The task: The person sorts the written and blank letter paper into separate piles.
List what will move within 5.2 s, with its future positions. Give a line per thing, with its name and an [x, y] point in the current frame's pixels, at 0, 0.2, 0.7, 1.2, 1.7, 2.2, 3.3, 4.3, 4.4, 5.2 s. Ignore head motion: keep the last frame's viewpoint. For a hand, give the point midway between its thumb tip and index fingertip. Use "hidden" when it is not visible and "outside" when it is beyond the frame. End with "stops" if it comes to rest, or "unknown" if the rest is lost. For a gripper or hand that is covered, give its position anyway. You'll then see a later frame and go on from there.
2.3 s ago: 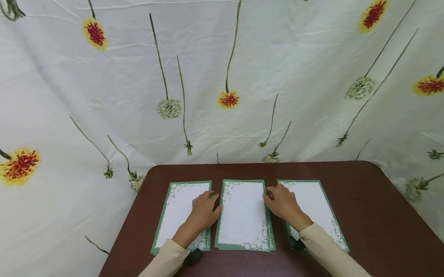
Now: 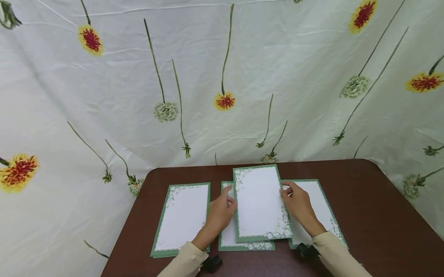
blank green-bordered letter sheet: [261, 202] [270, 201] [295, 206] [308, 211] stops
left hand: [225, 193] [235, 192] [263, 201] [278, 207] [280, 209] [280, 209] [274, 210] [214, 204] stops
right hand: [272, 187] [282, 186] [306, 189] [320, 193] [320, 195] [320, 197] [315, 196] [260, 200] [257, 203] [254, 204]

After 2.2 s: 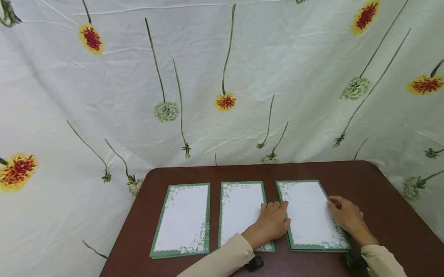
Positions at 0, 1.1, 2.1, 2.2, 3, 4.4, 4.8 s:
green-bordered letter sheet with writing: [243, 214] [243, 214] [243, 214] [243, 214] [243, 214] [205, 205] [185, 212]
left hand: [280, 210] [274, 211] [213, 204] [214, 205] [215, 206] [173, 203] [155, 208]
right hand: [320, 198] [315, 197] [260, 201] [257, 204] [254, 205] [222, 197] [202, 204]

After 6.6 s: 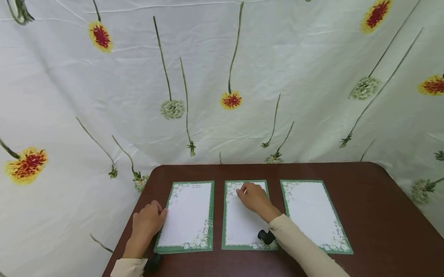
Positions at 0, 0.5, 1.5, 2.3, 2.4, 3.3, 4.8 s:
blank green-bordered letter sheet: [246, 217] [246, 217] [246, 217] [257, 209] [260, 207] [301, 204] [314, 211]
left hand: [156, 211] [191, 197] [220, 205] [224, 196] [226, 194] [270, 201] [284, 213]
right hand: [230, 193] [261, 187] [259, 204] [264, 195] [267, 193] [312, 191] [325, 200]

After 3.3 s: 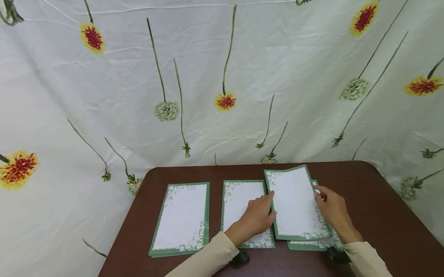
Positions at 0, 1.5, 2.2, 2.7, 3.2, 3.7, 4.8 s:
blank green-bordered letter sheet: [295, 203] [307, 210] stops
left hand: [265, 201] [278, 212] [276, 210] [249, 199] [220, 200] [217, 205] [217, 199]
right hand: [306, 190] [318, 199] [314, 196] [282, 183] [259, 194] [256, 204] [257, 195]

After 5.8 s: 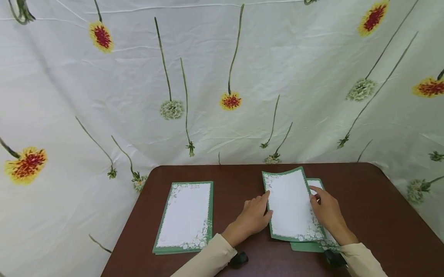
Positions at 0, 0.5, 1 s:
blank green-bordered letter sheet: [291, 205] [308, 207] [313, 210]
left hand: [262, 201] [278, 208] [284, 211]
right hand: [301, 191] [317, 193] [321, 195]

